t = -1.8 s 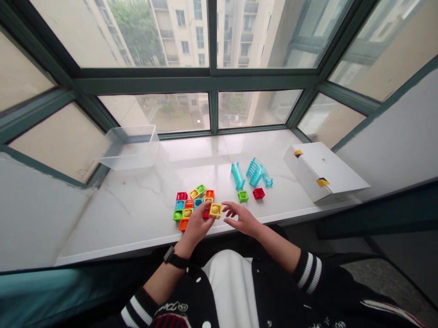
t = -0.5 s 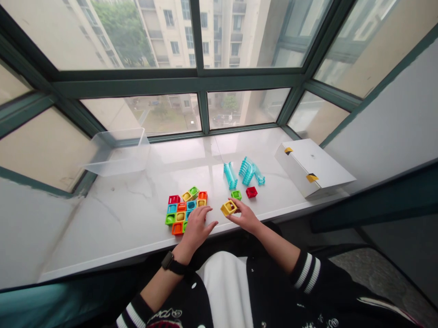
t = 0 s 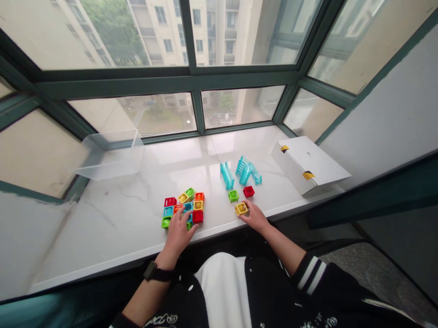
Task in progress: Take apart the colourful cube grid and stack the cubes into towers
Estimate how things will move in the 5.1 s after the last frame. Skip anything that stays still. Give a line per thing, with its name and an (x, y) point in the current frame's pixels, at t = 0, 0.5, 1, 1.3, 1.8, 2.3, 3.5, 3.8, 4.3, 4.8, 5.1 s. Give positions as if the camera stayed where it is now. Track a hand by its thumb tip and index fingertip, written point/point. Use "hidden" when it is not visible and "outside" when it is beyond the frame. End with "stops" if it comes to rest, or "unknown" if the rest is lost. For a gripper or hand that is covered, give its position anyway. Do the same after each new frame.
green cube: (189, 225) (189, 225) (189, 225) (189, 225) (189, 225) (189, 225) (189, 225) (189, 225) (189, 225) (191, 229) (199, 233)
left hand: (194, 223)/(192, 212) (192, 225)/(191, 214) (193, 224)/(191, 213) (193, 225)/(191, 213) (193, 225)/(191, 213) (193, 224)/(191, 213) (188, 221)/(187, 215) (164, 225)/(164, 221) (176, 235)/(183, 224) (184, 234)/(189, 224) (188, 232)/(192, 223)
right hand: (240, 216)/(241, 203) (238, 216)/(238, 204) (238, 216)/(239, 204) (238, 216)/(240, 201) (230, 207)/(231, 197) (227, 208)/(230, 197) (224, 213)/(217, 206) (220, 215)/(213, 211) (195, 239)/(188, 230) (201, 239)/(197, 232) (207, 235)/(203, 233)

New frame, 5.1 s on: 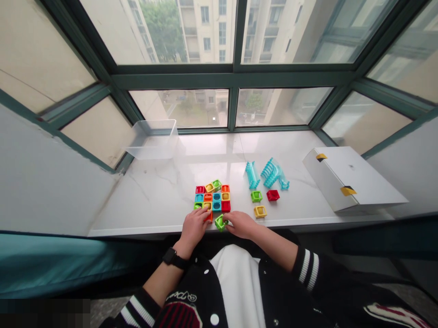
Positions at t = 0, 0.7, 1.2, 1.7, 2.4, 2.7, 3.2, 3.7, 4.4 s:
green cube: (220, 222) (238, 209) (238, 208) (244, 208) (260, 201) (268, 194) (259, 192) stops
left hand: (209, 219)/(213, 212) (235, 216)/(233, 199) (239, 216)/(235, 204) (243, 218)/(238, 205) (257, 211)/(255, 198) (252, 202)/(251, 188) (254, 201)/(253, 188) (254, 201)/(254, 192) (254, 201)/(254, 193)
right hand: (227, 226)/(223, 223) (245, 211)/(244, 212) (247, 214)/(245, 199) (248, 212)/(246, 204) (265, 207)/(263, 194) (272, 199)/(271, 190) (264, 197)/(263, 188) stops

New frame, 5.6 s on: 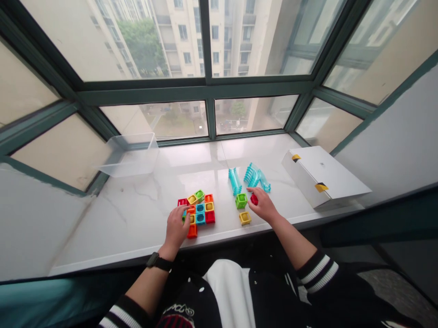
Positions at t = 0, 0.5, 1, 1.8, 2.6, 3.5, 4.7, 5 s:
red cube: (210, 217) (210, 217) (212, 217) (211, 221) (215, 212) (221, 215) (265, 196) (260, 196)
left hand: (189, 213)/(191, 208) (205, 215)/(209, 206) (204, 216)/(209, 209) (203, 216)/(208, 210) (203, 215)/(208, 210) (220, 217)/(219, 211) (198, 222)/(196, 210) (197, 226)/(196, 213)
right hand: (250, 201)/(246, 190) (217, 234)/(210, 219) (212, 228)/(212, 220) (216, 224)/(212, 224) (220, 218)/(221, 217) (226, 224)/(229, 216) (260, 200)/(267, 190) (255, 201)/(261, 192)

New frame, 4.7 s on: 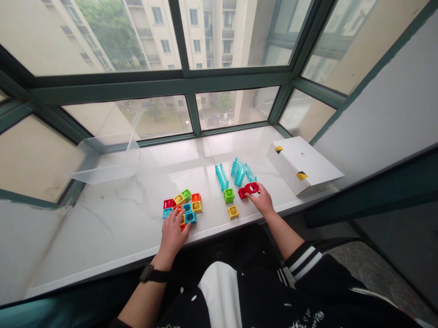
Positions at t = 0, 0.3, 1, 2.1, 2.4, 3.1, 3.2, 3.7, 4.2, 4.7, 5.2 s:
orange cube: (184, 229) (184, 229) (184, 229) (184, 229) (184, 229) (184, 229) (184, 229) (184, 229) (188, 231) (200, 231) (211, 213)
left hand: (187, 222)/(184, 211) (187, 226)/(186, 213) (187, 226)/(186, 213) (186, 226)/(185, 213) (187, 226)/(186, 213) (188, 225)/(186, 213) (187, 222)/(185, 212) (168, 230)/(173, 221) (178, 233)/(183, 223) (185, 233)/(189, 224) (185, 224)/(187, 217)
right hand: (247, 193)/(253, 183) (243, 195)/(247, 185) (241, 196)/(245, 186) (241, 196)/(246, 185) (242, 196)/(247, 185) (255, 198)/(254, 191) (246, 199)/(243, 195) (212, 219)/(206, 217) (193, 240)/(188, 235) (201, 235)/(201, 234) (213, 218)/(216, 218)

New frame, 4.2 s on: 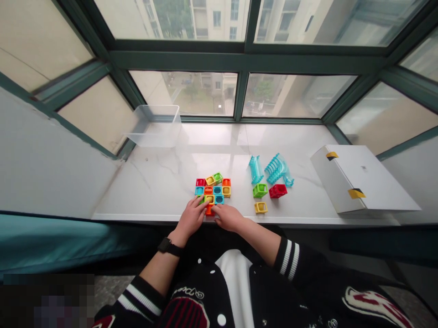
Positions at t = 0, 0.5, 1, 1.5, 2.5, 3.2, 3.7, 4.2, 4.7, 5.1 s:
orange cube: (210, 210) (221, 213) (237, 201) (238, 204) (242, 205) (290, 191) (298, 192) (292, 192) stops
left hand: (204, 209)/(210, 202) (211, 211)/(215, 204) (214, 204)/(217, 197) (239, 210)/(239, 194) (241, 207)/(236, 199) (226, 203)/(222, 193) (217, 209)/(218, 199) stops
right hand: (216, 220)/(212, 214) (224, 218)/(225, 217) (243, 207)/(245, 207) (246, 209)/(246, 208) (242, 214)/(244, 196) (282, 199)/(292, 185) (293, 197)/(299, 188) (287, 197)/(292, 189) (293, 202)/(297, 191) (293, 214)/(286, 202)

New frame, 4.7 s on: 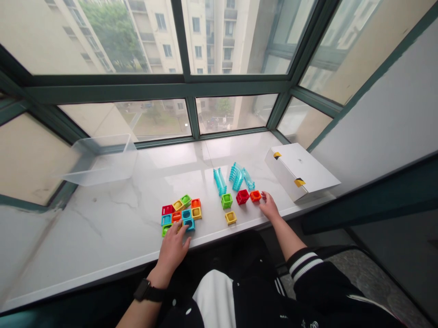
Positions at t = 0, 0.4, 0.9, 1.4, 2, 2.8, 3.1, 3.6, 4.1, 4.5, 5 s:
yellow cube: (231, 217) (231, 217) (231, 217) (231, 217) (230, 218) (224, 224) stops
blue cube: (189, 224) (189, 224) (189, 224) (189, 224) (189, 224) (195, 224) (196, 226) (197, 227) (203, 226) (207, 217) (199, 224)
left hand: (187, 236)/(188, 226) (187, 236)/(189, 226) (187, 236)/(188, 226) (187, 236)/(188, 226) (187, 238)/(190, 227) (193, 241)/(196, 229) (191, 236)/(193, 222) (189, 235)/(195, 225) (189, 236)/(194, 224) (187, 238)/(192, 223) (203, 231)/(198, 219)
right hand: (260, 204)/(261, 193) (263, 215)/(254, 205) (264, 211)/(262, 209) (238, 223)/(236, 211) (235, 222)/(232, 211) (223, 221)/(219, 215) (205, 239)/(198, 224) (206, 237)/(198, 230) (211, 229)/(206, 226) (215, 222)/(211, 219) (213, 232)/(203, 225)

